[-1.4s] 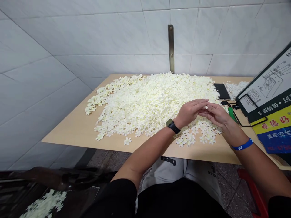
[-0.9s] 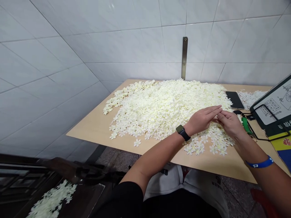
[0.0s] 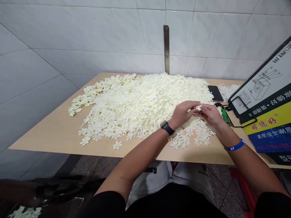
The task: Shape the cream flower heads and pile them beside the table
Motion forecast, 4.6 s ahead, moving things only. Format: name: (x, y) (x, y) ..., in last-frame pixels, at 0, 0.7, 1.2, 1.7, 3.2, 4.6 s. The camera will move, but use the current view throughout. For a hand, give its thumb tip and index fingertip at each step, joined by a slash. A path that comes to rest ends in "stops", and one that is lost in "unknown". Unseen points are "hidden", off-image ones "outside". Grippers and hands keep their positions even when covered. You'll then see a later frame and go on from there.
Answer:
left hand: (196, 108)/(200, 106) (202, 114)/(205, 104) (201, 111)/(208, 103) (198, 110)/(209, 105) (198, 111)/(200, 106) (198, 107)/(201, 102)
right hand: (200, 107)/(195, 108) (198, 107)/(197, 114) (202, 107)/(201, 113) (201, 108)/(197, 112) (184, 123)/(179, 116) (200, 104)/(198, 105)

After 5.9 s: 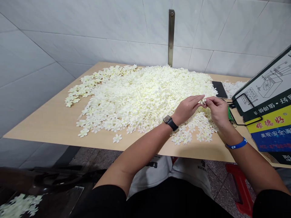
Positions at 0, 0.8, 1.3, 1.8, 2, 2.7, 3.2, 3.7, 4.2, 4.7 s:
right hand: (204, 99)/(204, 101) (203, 101)/(203, 101) (204, 100)/(204, 102) (204, 99)/(205, 101) (207, 97)/(207, 102) (204, 101)/(203, 100) (205, 100)/(204, 102) (204, 100)/(205, 103) (205, 99)/(206, 103) (209, 96)/(209, 100)

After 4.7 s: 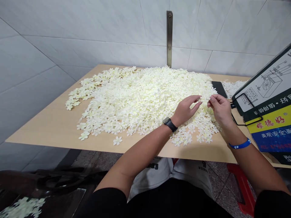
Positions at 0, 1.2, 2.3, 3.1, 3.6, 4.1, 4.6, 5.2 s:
right hand: (209, 97)/(209, 100) (205, 101)/(204, 103) (205, 102)/(204, 102) (202, 104)/(203, 101) (202, 105)/(203, 101) (202, 107)/(203, 102) (202, 107)/(204, 103) (203, 104)/(204, 99)

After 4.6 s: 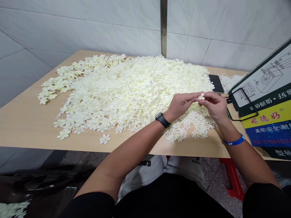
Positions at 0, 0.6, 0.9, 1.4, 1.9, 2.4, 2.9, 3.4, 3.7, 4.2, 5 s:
cream flower head: (201, 97) (200, 94) (199, 95) (193, 91) (194, 92) (199, 93) (199, 94) (198, 94) (197, 94) (196, 91) (199, 94)
left hand: (198, 99)/(204, 94) (196, 99)/(202, 91) (196, 99)/(200, 92) (191, 92)/(194, 88) (193, 94)/(196, 89) (197, 98)/(201, 90) (197, 98)/(201, 90) (197, 99)/(200, 90) (195, 97)/(198, 91) (196, 95)/(197, 89) (198, 98)/(201, 91)
right hand: (199, 102)/(201, 98) (200, 99)/(201, 93) (201, 99)/(199, 100) (204, 94)/(205, 95) (203, 96)/(205, 101) (200, 96)/(200, 94) stops

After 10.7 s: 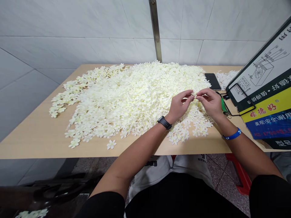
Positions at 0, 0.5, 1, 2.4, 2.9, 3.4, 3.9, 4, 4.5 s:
left hand: (194, 97)/(194, 92) (197, 98)/(195, 92) (196, 98)/(196, 93) (196, 98)/(196, 94) (194, 97)/(196, 94) (192, 96)/(195, 94) (189, 93)/(191, 91) stops
right hand: (195, 96)/(197, 97) (196, 97)/(197, 97) (197, 96)/(198, 98) (197, 97)/(198, 99) (200, 94)/(200, 97) (194, 97)/(195, 95) (199, 91)/(203, 100) (200, 91)/(205, 101) (199, 91)/(202, 101)

